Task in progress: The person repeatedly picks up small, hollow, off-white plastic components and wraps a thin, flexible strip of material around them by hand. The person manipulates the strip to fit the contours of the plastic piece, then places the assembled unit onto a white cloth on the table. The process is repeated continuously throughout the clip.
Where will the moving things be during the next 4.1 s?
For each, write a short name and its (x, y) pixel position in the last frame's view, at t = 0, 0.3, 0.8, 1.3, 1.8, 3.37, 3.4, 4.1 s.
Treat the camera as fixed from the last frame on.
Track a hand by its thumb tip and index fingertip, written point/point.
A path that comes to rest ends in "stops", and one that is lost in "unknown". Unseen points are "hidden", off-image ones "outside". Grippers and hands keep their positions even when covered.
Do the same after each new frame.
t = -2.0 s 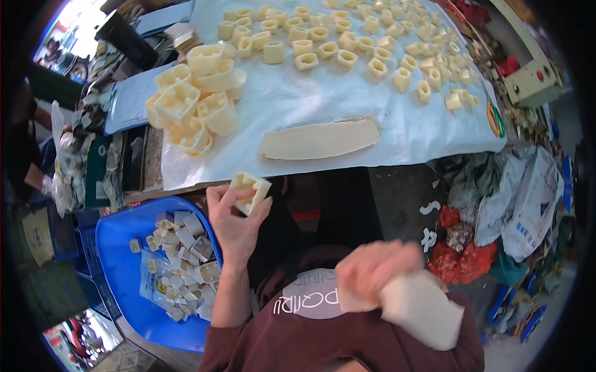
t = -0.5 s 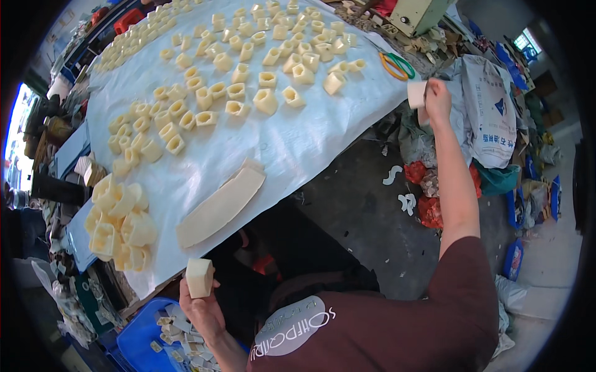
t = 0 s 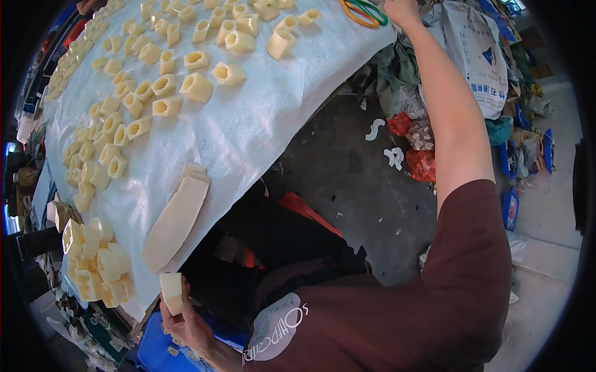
hollow off-white plastic heel block: (172, 292) (170, 295) (183, 290) (184, 289) (179, 289) (178, 307) (178, 307) (191, 298)
left hand: (185, 300)/(168, 282) (181, 306)/(163, 284) (198, 304)/(179, 288) (204, 301)/(182, 288) (199, 300)/(176, 289) (192, 309)/(165, 301) (192, 309)/(166, 302) (208, 304)/(180, 297)
right hand: outside (395, 31)/(398, 43) (316, 152)/(308, 149) (283, 205)/(285, 188) (288, 237)/(283, 231) (182, 250)/(175, 240) stops

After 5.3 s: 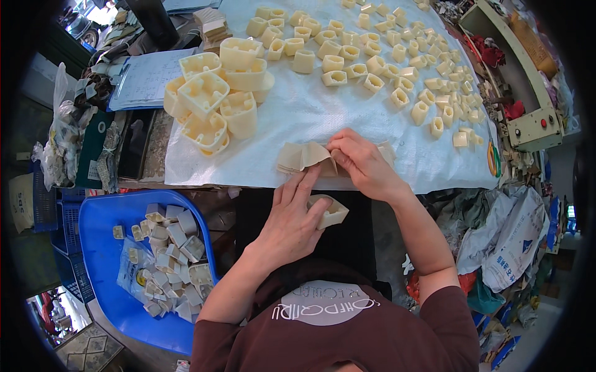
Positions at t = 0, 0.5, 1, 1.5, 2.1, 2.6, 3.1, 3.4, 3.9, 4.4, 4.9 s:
hollow off-white plastic heel block: (329, 211) (329, 209) (328, 212) (306, 227) (306, 231) (308, 231) (303, 228) (309, 229) (301, 242) (310, 252) (317, 234)
beige flexible strip: (328, 154) (363, 142) (488, 151) (350, 244) (337, 243) (338, 241) (340, 231) (329, 238) (352, 228) (346, 227) (355, 223)
left hand: (317, 227)/(328, 203) (319, 227)/(325, 205) (312, 227)/(329, 204) (303, 246)/(314, 218) (300, 251)/(313, 223) (304, 250)/(314, 223) (318, 244)/(310, 225) (318, 252)/(312, 231) (309, 275)/(300, 259) (310, 288)/(305, 269) (332, 267)/(310, 235)
right hand: (335, 159)/(330, 150) (379, 128)/(373, 125) (492, 153)/(493, 149) (353, 244)/(350, 235) (329, 245)/(337, 236) (330, 240)/(338, 235) (334, 238)/(349, 207) (298, 299)/(301, 265) (362, 230)/(344, 206) (345, 227)/(333, 212) (342, 227)/(332, 209)

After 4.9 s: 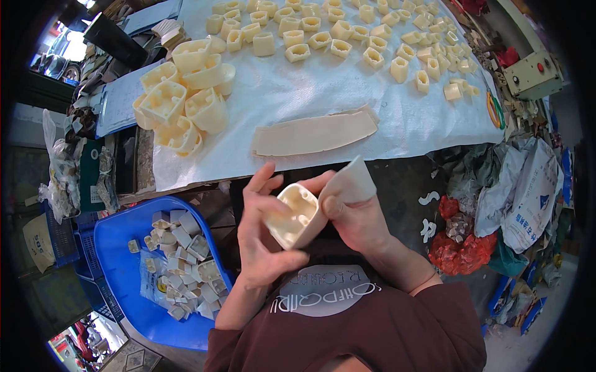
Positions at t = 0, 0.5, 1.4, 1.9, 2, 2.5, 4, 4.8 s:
hollow off-white plastic heel block: (294, 216) (300, 223) (304, 227) (300, 207) (302, 211) (313, 221) (289, 195) (292, 220)
beige flexible strip: (333, 198) (334, 197) (328, 217) (324, 213) (324, 209) (323, 216) (289, 169) (290, 196)
left hand: (313, 249)/(288, 217) (301, 258)/(282, 245) (323, 266)/(305, 226) (325, 226)/(280, 180) (323, 229)/(278, 170) (335, 238)/(312, 201) (293, 220)/(275, 159) (271, 190)/(292, 166)
right hand: (320, 204)/(309, 187) (332, 202)/(317, 192) (333, 206)/(336, 199) (333, 201)/(336, 193) (334, 213)/(335, 202) (336, 229)/(308, 167) (302, 206)/(288, 164) (298, 253)/(287, 188)

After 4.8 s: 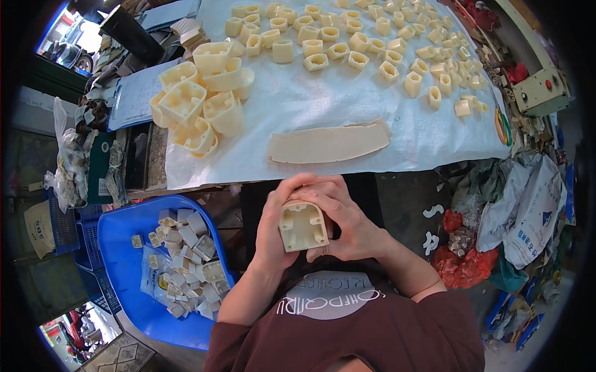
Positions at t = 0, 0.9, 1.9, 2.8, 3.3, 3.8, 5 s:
hollow off-white plastic heel block: (304, 226) (304, 214) (306, 204) (311, 214) (320, 222) (305, 206) hidden
beige flexible strip: (304, 203) (314, 194) (316, 209) (313, 199) (328, 232) (304, 193) hidden
beige flexible strip: (329, 144) (329, 144) (329, 144) (329, 144) (329, 144) (329, 144) (318, 137)
left hand: (286, 196)/(306, 174) (285, 191)/(292, 168) (293, 225)/(292, 176) (315, 228)/(308, 178) (324, 223)/(325, 192) (310, 215)/(291, 180) (180, 231)/(166, 222)
right hand: (307, 259)/(301, 195) (327, 217)/(302, 179) (309, 229)/(313, 174) (341, 205)/(316, 179) (318, 207)/(308, 201) (307, 240)/(310, 176) (321, 143)/(322, 140)

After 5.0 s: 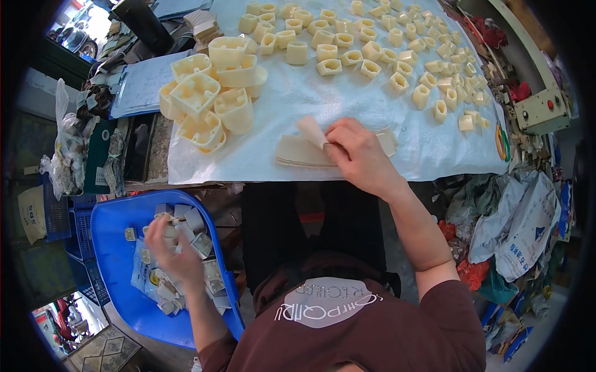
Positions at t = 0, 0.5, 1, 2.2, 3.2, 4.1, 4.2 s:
hollow off-white plastic heel block: (195, 95) (195, 95) (200, 93) (200, 96) (308, 214) stops
beige flexible strip: (326, 141) (466, 128) (470, 161) (414, 177) (344, 223) (339, 218) (339, 218)
left hand: (179, 227)/(166, 216) (328, 173)/(338, 143) (185, 113)/(195, 92) (206, 116)/(196, 91) (309, 232)/(314, 202) (318, 232)/(316, 206) (319, 231)/(316, 206)
right hand: (330, 148)/(331, 145) (469, 133)/(489, 121) (490, 154)/(494, 147) (421, 182)/(431, 167) (340, 229)/(344, 216) (329, 227)/(343, 214) (330, 227)/(344, 210)

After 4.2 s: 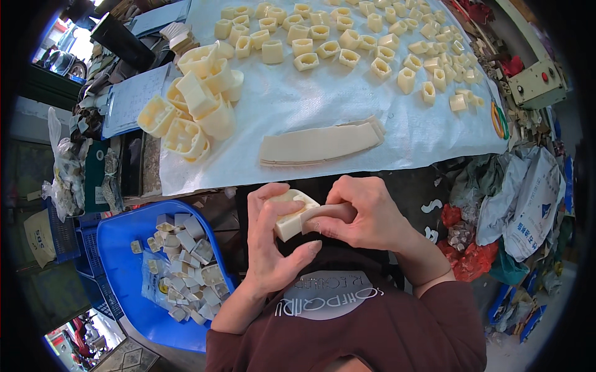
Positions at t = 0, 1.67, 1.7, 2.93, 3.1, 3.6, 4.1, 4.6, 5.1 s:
hollow off-white plastic heel block: (295, 214) (291, 219) (294, 214) (306, 231) (306, 219) (310, 219) (322, 231) (318, 210) (305, 205)
beige flexible strip: (328, 215) (342, 192) (344, 192) (331, 218) (331, 211) (323, 209) (329, 227) (330, 232) (327, 197)
left hand: (308, 230)/(301, 205) (319, 260)/(297, 221) (319, 248)/(295, 215) (324, 264)/(315, 223) (328, 237)/(297, 193) (326, 233)/(308, 190) (336, 253)/(325, 209) (322, 252)/(294, 165) (310, 225)/(291, 171)
right hand: (317, 225)/(330, 207) (320, 209)/(311, 186) (321, 210)/(313, 184) (332, 212)/(337, 205) (332, 208)/(338, 201) (331, 235)/(339, 218) (339, 245)/(313, 179) (342, 238)/(302, 176) (315, 217)/(303, 174)

